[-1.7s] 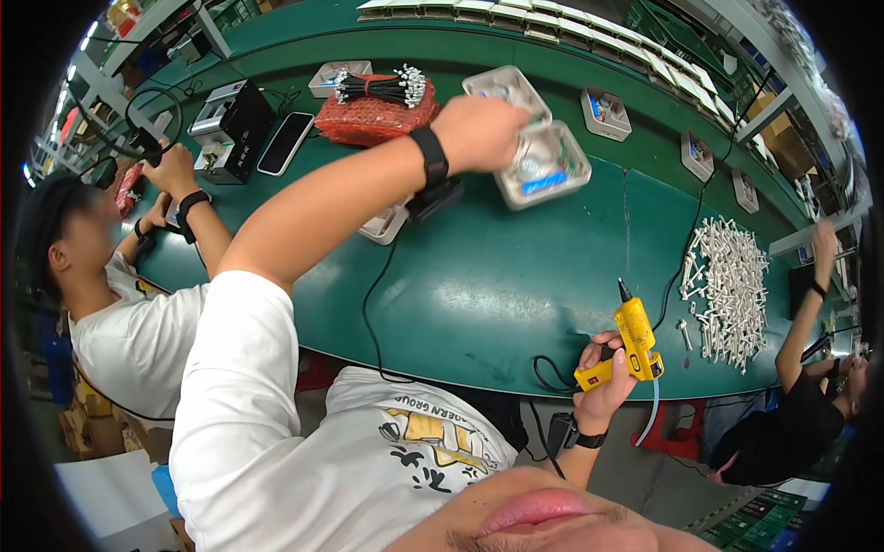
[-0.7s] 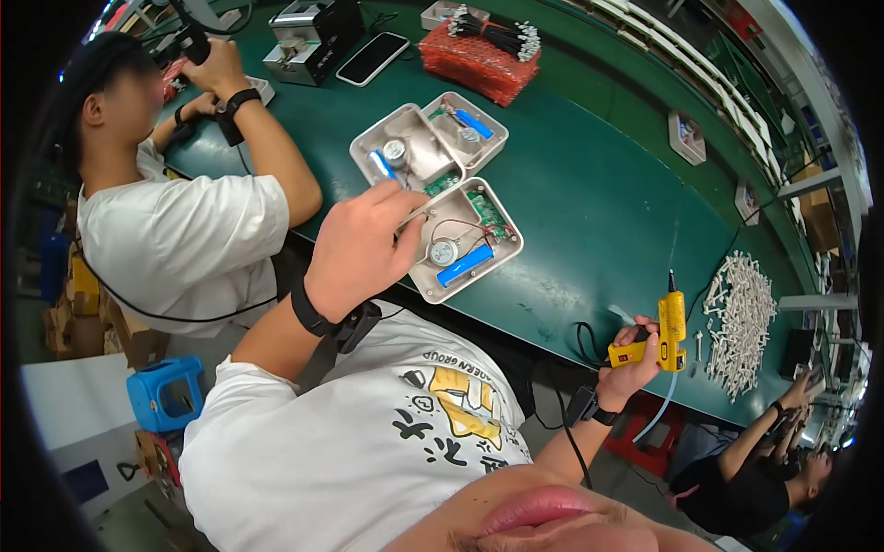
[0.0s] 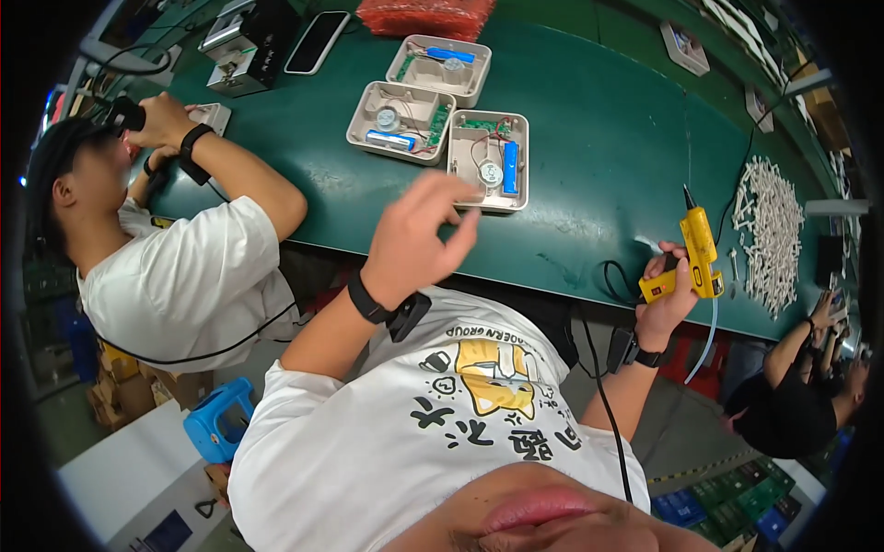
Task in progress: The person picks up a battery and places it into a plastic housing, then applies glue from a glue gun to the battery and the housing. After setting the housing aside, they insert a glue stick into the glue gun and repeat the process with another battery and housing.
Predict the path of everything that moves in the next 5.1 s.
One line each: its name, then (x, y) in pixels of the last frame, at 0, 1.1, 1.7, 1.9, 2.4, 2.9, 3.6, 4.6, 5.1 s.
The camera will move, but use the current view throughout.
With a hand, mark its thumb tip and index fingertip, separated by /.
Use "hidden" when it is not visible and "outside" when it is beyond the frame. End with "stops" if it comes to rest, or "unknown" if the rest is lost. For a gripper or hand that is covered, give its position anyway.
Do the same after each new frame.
yellow hot glue gun: (695, 254) (698, 239) (671, 256) (642, 250) (597, 229) (634, 248) (638, 248) (641, 259) (604, 229)
white plastic housing with circuit board: (488, 160) (551, 220) stops
blue cylindrical battery: (510, 167) (564, 199) (563, 200) (559, 153) (551, 159) (566, 184) (559, 201) (563, 204) (548, 201)
left hand: (469, 209)/(471, 184) (535, 224)/(537, 182) (539, 199)/(525, 192) (543, 186)/(530, 180) (534, 182)/(521, 176) (548, 195)/(553, 174) (543, 190)/(544, 175) (549, 192)/(559, 184) (530, 199)/(556, 182)
right hand: (685, 259)/(677, 249) (686, 247)/(679, 235) (652, 275)/(653, 257) (627, 272)/(627, 249) (576, 248)/(584, 238) (611, 262)/(617, 245) (615, 261)/(619, 244) (616, 274)/(626, 263) (581, 258)/(590, 248)

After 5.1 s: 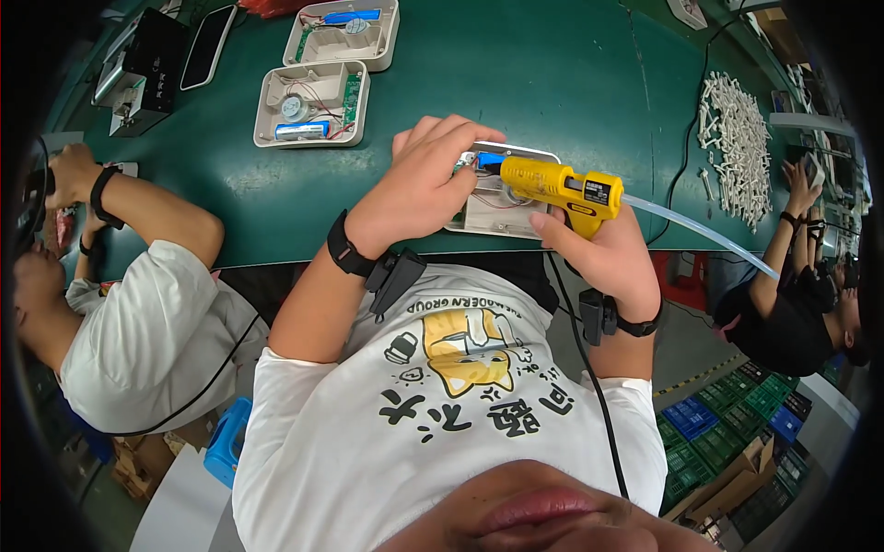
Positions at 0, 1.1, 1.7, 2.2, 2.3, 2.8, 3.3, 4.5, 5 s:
yellow hot glue gun: (561, 188) (691, 190) (692, 202) (695, 204) (695, 204) (690, 209) (678, 204) (586, 194) (580, 197)
white plastic housing with circuit board: (503, 192) (547, 39) outside stops
white plastic housing with circuit board: hidden outside outside outside outside (513, 145) (478, 193) stops
blue cylindrical battery: (492, 161) (526, 16) outside stops
blue cylindrical battery: hidden hidden hidden outside outside (508, 113) (483, 165) (474, 152) (476, 159)
left hand: (468, 168)/(496, 141) (510, 6)/(516, 11) outside outside outside (482, 191)/(471, 81) (458, 165)/(442, 153) (451, 161)/(434, 162) (457, 159)/(451, 144)
right hand: (538, 225)/(548, 211) (671, 192)/(668, 188) (674, 208)/(671, 201) unknown

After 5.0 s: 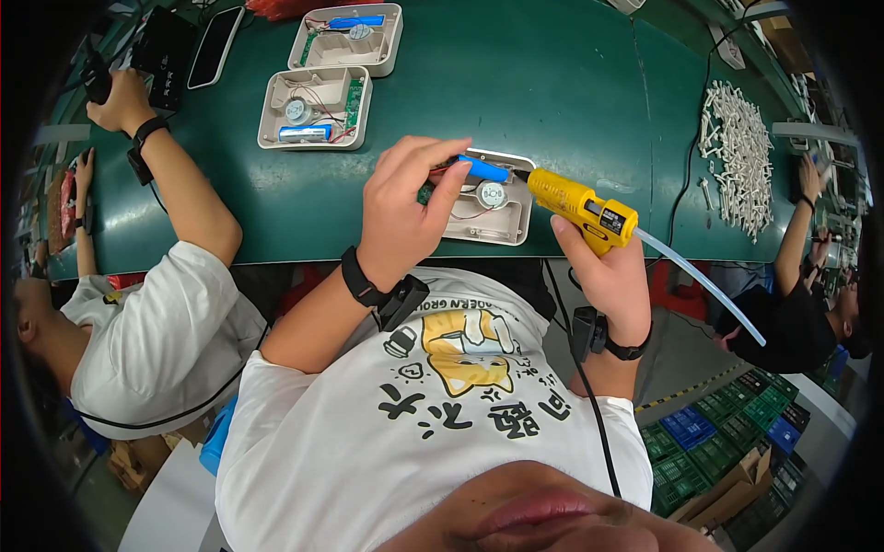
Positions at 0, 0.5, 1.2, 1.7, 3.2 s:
yellow hot glue gun: (583, 208) (591, 219) (590, 213) (588, 217) (664, 185)
white plastic housing with circuit board: (481, 197) (481, 197) (481, 203) (482, 200) (510, 135)
blue cylindrical battery: (481, 168) (491, 171) (490, 175) (489, 173) (509, 109)
left hand: (462, 168)/(457, 152) (467, 169)/(465, 156) (467, 172)/(477, 156) (469, 166)/(479, 156) (465, 96)/(487, 85)
right hand: (556, 225)/(560, 209) (565, 244)/(569, 233) (560, 233)/(570, 230) (560, 241)/(569, 230) (639, 191)/(633, 192)

